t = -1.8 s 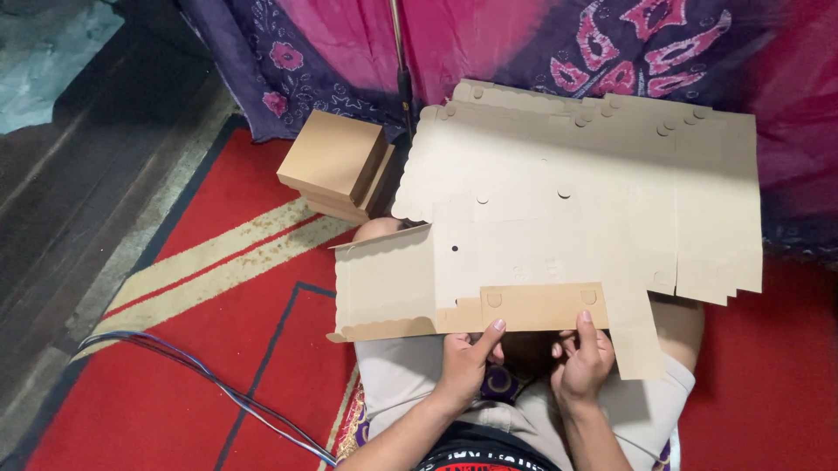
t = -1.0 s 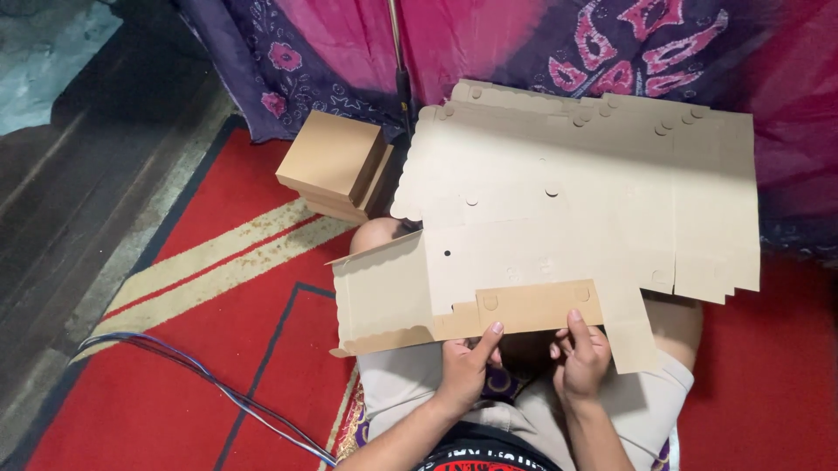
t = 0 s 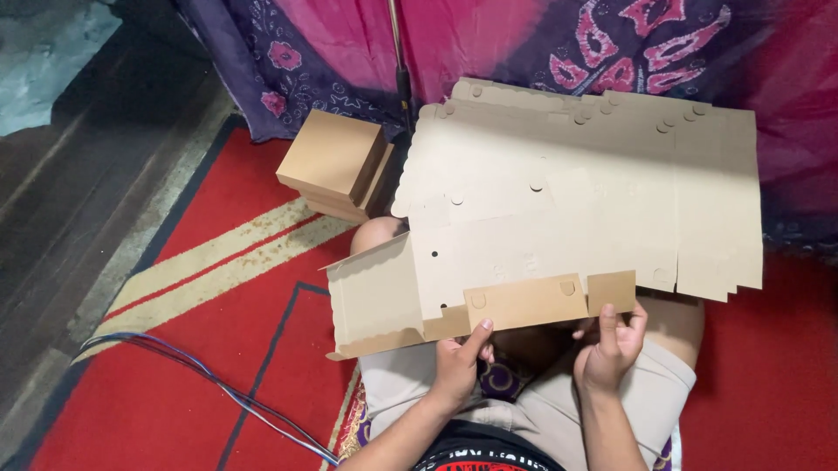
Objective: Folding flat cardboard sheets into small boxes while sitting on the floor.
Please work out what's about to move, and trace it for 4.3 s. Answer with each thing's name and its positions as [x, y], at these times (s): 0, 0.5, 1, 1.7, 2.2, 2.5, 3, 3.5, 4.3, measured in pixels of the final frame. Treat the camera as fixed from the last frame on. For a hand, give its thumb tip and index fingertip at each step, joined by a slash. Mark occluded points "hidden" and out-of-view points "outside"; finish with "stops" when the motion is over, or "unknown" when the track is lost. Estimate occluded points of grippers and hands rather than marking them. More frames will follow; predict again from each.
partly folded cardboard box blank: [473, 267] [479, 268] [479, 269] [484, 274] [487, 275] [487, 275] [486, 274] [498, 275] [486, 271]
left hand: [490, 322]/[486, 356] [496, 327]/[493, 363] [493, 328]/[496, 358] [497, 330]/[496, 362] [499, 330]/[497, 362] [497, 330]/[494, 362] [498, 328]/[496, 362] [515, 332]/[511, 366] [504, 329]/[504, 364]
right hand: [610, 306]/[625, 300] [628, 316]/[605, 335] [644, 316]/[617, 333] [628, 313]/[604, 337] [652, 314]/[626, 318] [652, 318]/[628, 331] [602, 311]/[602, 334] [521, 328]/[536, 367] [598, 307]/[601, 326]

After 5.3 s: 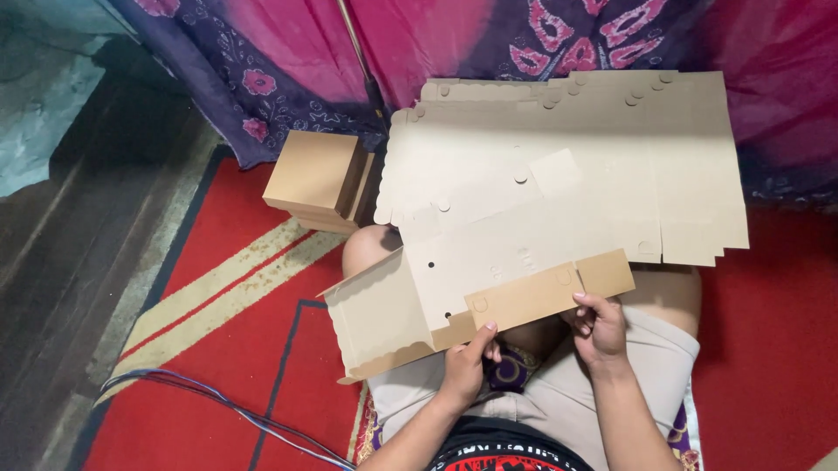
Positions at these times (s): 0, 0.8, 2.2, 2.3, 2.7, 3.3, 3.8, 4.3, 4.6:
partly folded cardboard box blank: [469, 272] [467, 274] [442, 273] [438, 272] [455, 222] [493, 212] [498, 200] [484, 203] [482, 206]
left hand: [492, 325]/[495, 359] [491, 328]/[491, 361] [416, 321]/[452, 306] [414, 321]/[444, 316] [416, 272]/[426, 258] [521, 308]/[498, 279] [487, 299]/[488, 272] [487, 304]/[436, 263] [488, 321]/[428, 271]
right hand: [577, 296]/[586, 309] [610, 279]/[608, 317] [590, 292]/[592, 281] [585, 293]/[591, 277] [575, 296]/[583, 284] [573, 305]/[576, 290] [558, 310]/[551, 339] [566, 305]/[569, 300] [562, 302]/[564, 311]

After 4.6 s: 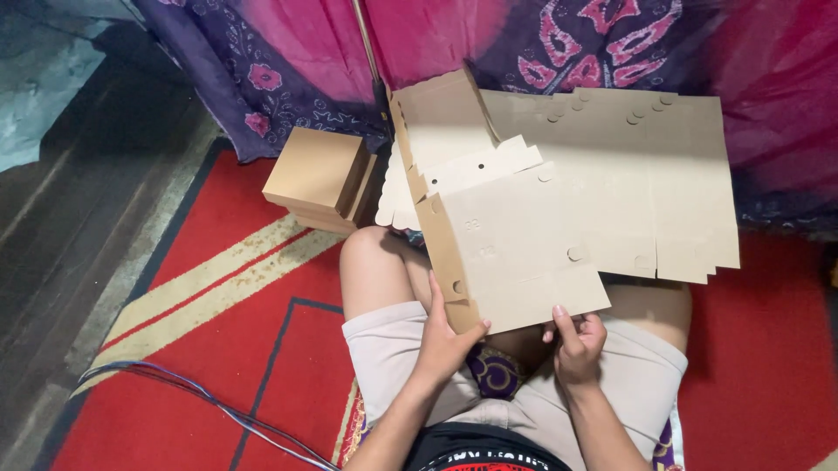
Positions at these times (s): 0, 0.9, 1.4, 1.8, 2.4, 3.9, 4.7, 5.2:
partly folded cardboard box blank: [484, 209] [478, 210] [477, 212] [455, 220] [503, 227] stops
left hand: [486, 322]/[428, 270] [422, 316]/[425, 276] [440, 376]/[459, 339] [485, 338]/[485, 337] [474, 352]/[478, 348] [497, 358]/[489, 390] [506, 357]/[502, 386] [500, 359]/[501, 383]
right hand: [558, 308]/[560, 317] [557, 326]/[547, 295] [550, 305]/[542, 294] [489, 330]/[496, 351] [481, 364]/[499, 381] [500, 328]/[513, 364] [508, 320]/[525, 357] [502, 332]/[505, 327]

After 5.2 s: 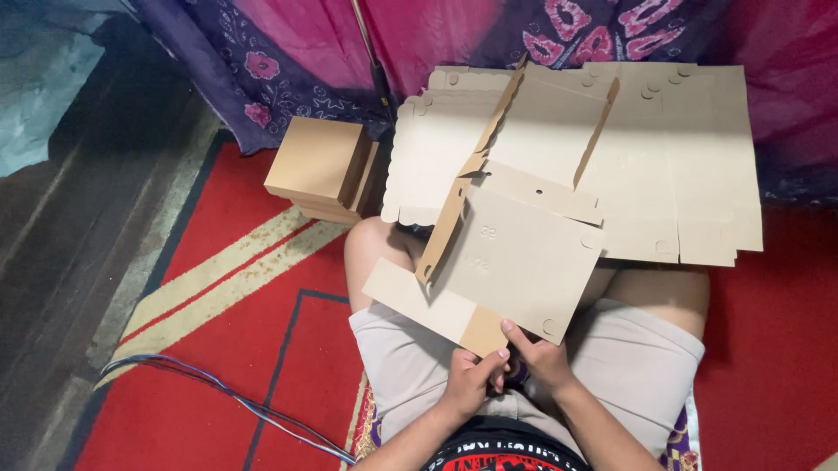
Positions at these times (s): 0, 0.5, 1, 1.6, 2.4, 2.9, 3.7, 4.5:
partly folded cardboard box blank: [512, 212] [511, 215] [512, 217] [520, 223] [557, 233] [571, 236] [574, 235] [579, 236]
left hand: [505, 350]/[507, 374] [501, 356]/[496, 385] [504, 346]/[504, 356] [488, 333]/[480, 316] [479, 319]/[469, 313] [482, 325]/[472, 307] [493, 328]/[490, 324] [495, 328]/[493, 327]
right hand: [507, 323]/[511, 317] [532, 316]/[545, 282] [510, 314]/[518, 335] [488, 324]/[503, 344] [491, 320]/[510, 345] [493, 322]/[513, 349] [535, 297]/[539, 335] [515, 315]/[525, 347]

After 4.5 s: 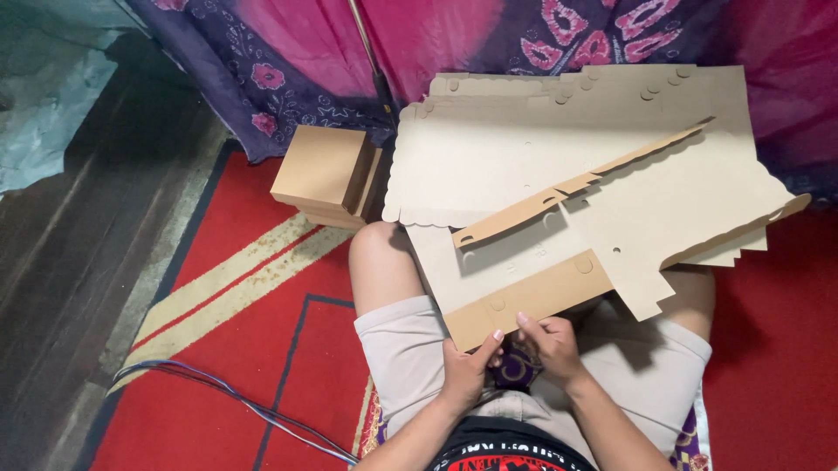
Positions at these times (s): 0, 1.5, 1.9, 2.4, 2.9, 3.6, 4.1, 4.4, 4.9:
right hand: [519, 317]/[530, 350] [553, 300]/[546, 327] [599, 285]/[586, 309] [501, 329]/[504, 355] [560, 299]/[554, 323] [513, 323]/[536, 352] [558, 298]/[549, 321] [601, 286]/[590, 303] [502, 330]/[519, 358]

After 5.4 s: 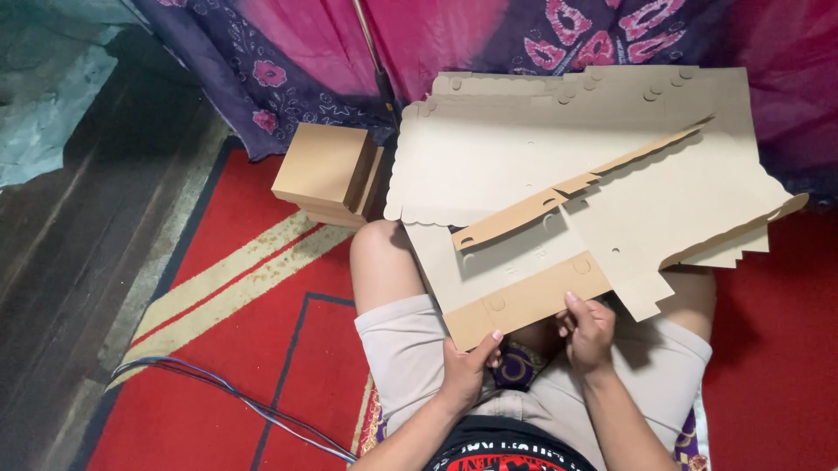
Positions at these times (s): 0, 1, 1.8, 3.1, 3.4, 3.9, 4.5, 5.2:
left hand: [499, 332]/[494, 324] [499, 330]/[497, 325] [498, 329]/[496, 320] [498, 331]/[492, 324] [499, 330]/[497, 321] [502, 330]/[500, 324] [501, 332]/[497, 324] [509, 328]/[503, 340]
right hand: [569, 295]/[561, 317] [520, 318]/[521, 343] [549, 304]/[560, 333] [596, 287]/[605, 287] [526, 316]/[542, 347] [527, 316]/[544, 343] [596, 288]/[603, 299] [517, 316]/[528, 340]

